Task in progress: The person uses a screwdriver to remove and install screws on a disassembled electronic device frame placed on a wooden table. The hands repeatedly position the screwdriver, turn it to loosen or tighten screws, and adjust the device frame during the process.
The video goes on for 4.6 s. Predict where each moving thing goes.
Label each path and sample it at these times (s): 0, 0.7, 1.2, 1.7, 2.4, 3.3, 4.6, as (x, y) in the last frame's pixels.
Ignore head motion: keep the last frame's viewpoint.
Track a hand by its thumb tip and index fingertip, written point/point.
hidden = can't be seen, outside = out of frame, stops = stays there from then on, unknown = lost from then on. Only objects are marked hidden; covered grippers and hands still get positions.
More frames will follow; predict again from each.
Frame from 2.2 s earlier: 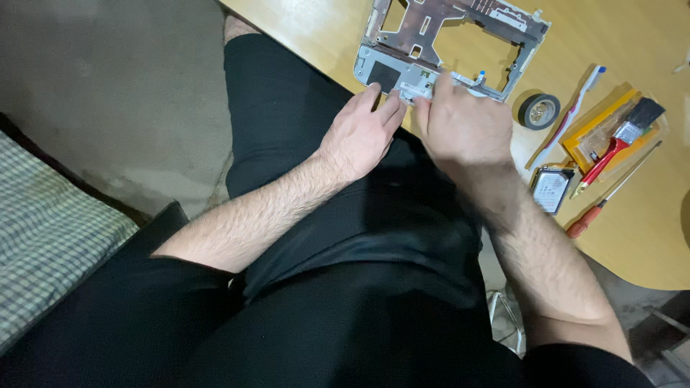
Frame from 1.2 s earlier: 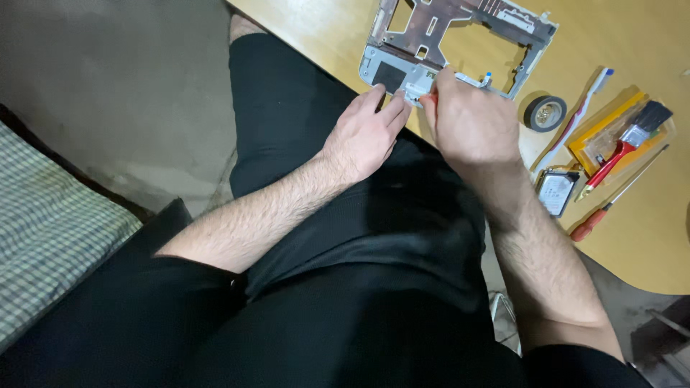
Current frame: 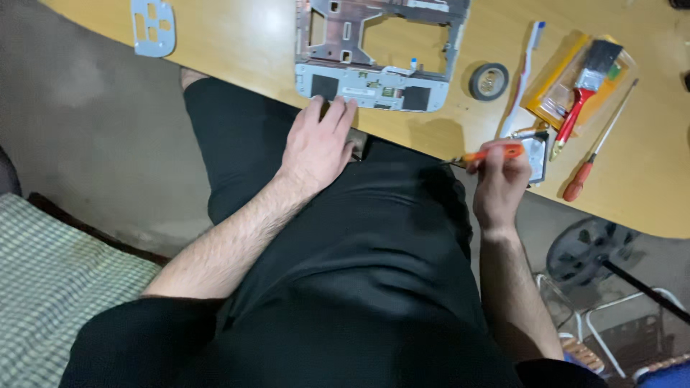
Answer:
short orange-handled screwdriver: (491, 154) (502, 130) (495, 127) (500, 126) (458, 118) (467, 127) (453, 128)
left hand: (349, 146)/(353, 103) (347, 142)/(352, 103) (349, 142)/(351, 104) (369, 132)/(364, 104) (411, 137)/(419, 122) (403, 129)/(407, 127) (397, 126)/(402, 124)
right hand: (496, 141)/(483, 150) (480, 118)/(499, 123) (471, 115)/(490, 119) (476, 116)/(490, 116) (445, 115)/(442, 121) (438, 119)/(449, 120) (423, 120)/(439, 116)

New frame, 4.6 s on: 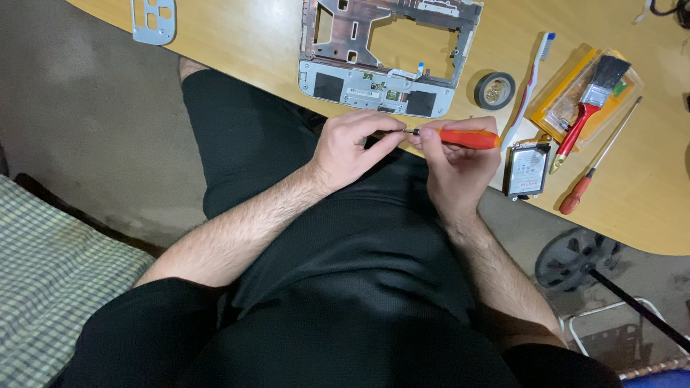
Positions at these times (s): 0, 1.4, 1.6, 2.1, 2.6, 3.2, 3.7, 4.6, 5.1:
short orange-handled screwdriver: (458, 137) (423, 109) (410, 101) (406, 101) (403, 102) (393, 102) (406, 104) (386, 103) (379, 102)
left hand: (402, 131)/(406, 129) (360, 145)/(358, 114) (363, 144)/(364, 108) (363, 146)/(366, 108) (362, 147)/(368, 109) (361, 146)/(363, 106) (366, 143)/(367, 107) (362, 144)/(365, 106) (360, 145)/(363, 107)
right hand: (428, 127)/(445, 124) (396, 105)/(413, 99) (387, 98)/(399, 94) (383, 98)/(395, 95) (381, 100)/(395, 96) (373, 107)/(393, 88) (388, 102)/(409, 93) (374, 105)/(385, 101) (378, 102)/(381, 100)

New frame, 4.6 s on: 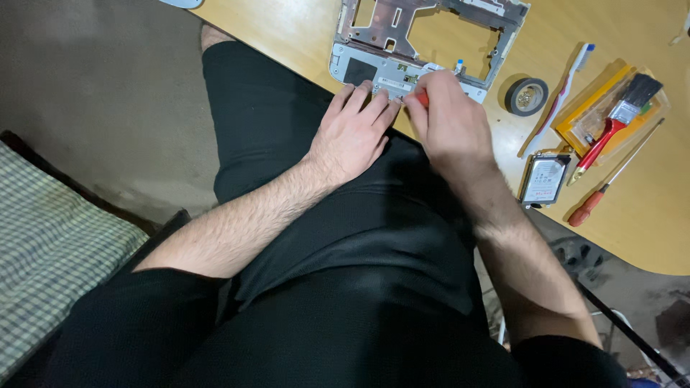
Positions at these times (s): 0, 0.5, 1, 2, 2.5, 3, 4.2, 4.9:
short orange-handled screwdriver: (422, 98) (413, 96) (413, 102) hidden hidden (405, 100) hidden hidden

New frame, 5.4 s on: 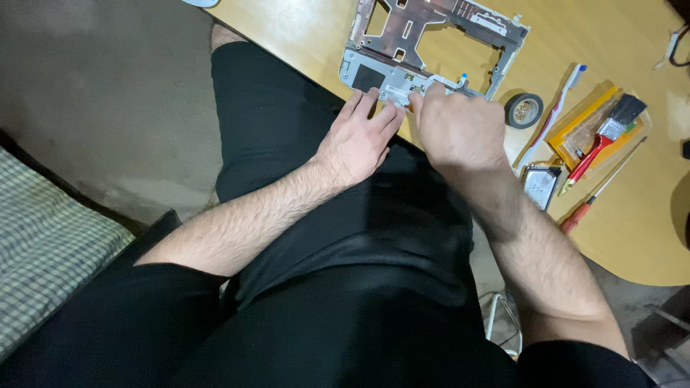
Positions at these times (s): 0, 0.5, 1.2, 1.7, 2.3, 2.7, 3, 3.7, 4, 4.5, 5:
short orange-handled screwdriver: (413, 107) (432, 102) (459, 96) (547, 161) (533, 157) (534, 157) (534, 156) (544, 153) (485, 123) (467, 123) (465, 129)
left hand: (388, 147)/(399, 111) (387, 148)/(400, 111) (383, 151)/(401, 109) (387, 149)/(403, 107) (389, 150)/(403, 107) (387, 149)/(403, 106) (388, 149)/(404, 107) (392, 140)/(405, 101) (416, 129)/(412, 103) (416, 119)/(422, 115) (418, 125)/(417, 121)
right hand: (418, 100)/(439, 107) (412, 103)/(431, 101) (456, 95)/(454, 87) (540, 144)/(552, 156) (522, 140)/(535, 146) (523, 141)/(535, 148) (522, 140)/(535, 146) (529, 139)/(543, 142) (462, 116)/(487, 114) (445, 118)/(473, 112) (441, 125)/(469, 118)

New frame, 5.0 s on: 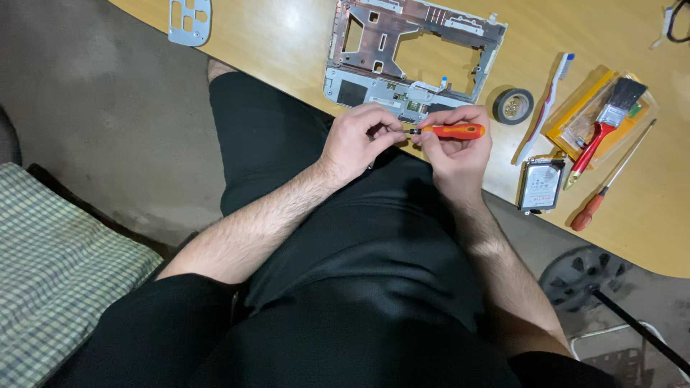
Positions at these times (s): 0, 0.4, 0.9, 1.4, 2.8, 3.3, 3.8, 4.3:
short orange-handled screwdriver: (448, 131) (447, 131) (441, 117) (440, 117) (426, 120) hidden hidden hidden
left hand: (403, 132)/(401, 128) (405, 135)/(399, 122) (387, 149)/(395, 117) (386, 154)/(397, 121) (388, 153)/(398, 118) (391, 149)/(394, 121) stops
right hand: (424, 130)/(452, 121) (424, 127)/(448, 122) (420, 112)/(439, 109) (420, 113)/(439, 109) (415, 122)/(424, 113) (407, 120)/(420, 127) (410, 118)/(435, 124) (405, 119)/(425, 102)

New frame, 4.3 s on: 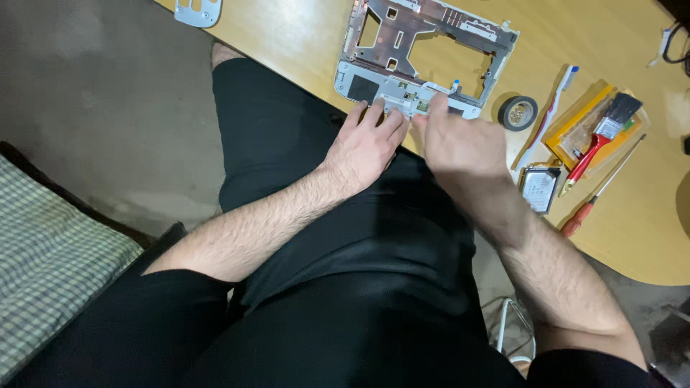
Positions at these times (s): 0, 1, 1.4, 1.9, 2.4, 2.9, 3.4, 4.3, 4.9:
short orange-handled screwdriver: hidden (424, 119) (423, 117) (422, 115) (423, 117) (424, 119) (431, 139) (442, 170) (467, 155)
left hand: (396, 145)/(401, 121) (395, 148)/(402, 122) (393, 153)/(402, 123) (392, 155)/(402, 123) (391, 156)/(404, 122) (396, 154)/(403, 122) (397, 155)/(403, 120) (396, 149)/(403, 117) (394, 160)/(398, 136)
right hand: (421, 118)/(441, 103) (422, 122)/(444, 113) (424, 120)/(441, 112) (426, 116)/(440, 106) (426, 123)/(440, 116) (429, 116)/(446, 119) (424, 109)/(443, 111) (434, 181)/(445, 176) (465, 163)/(479, 143)

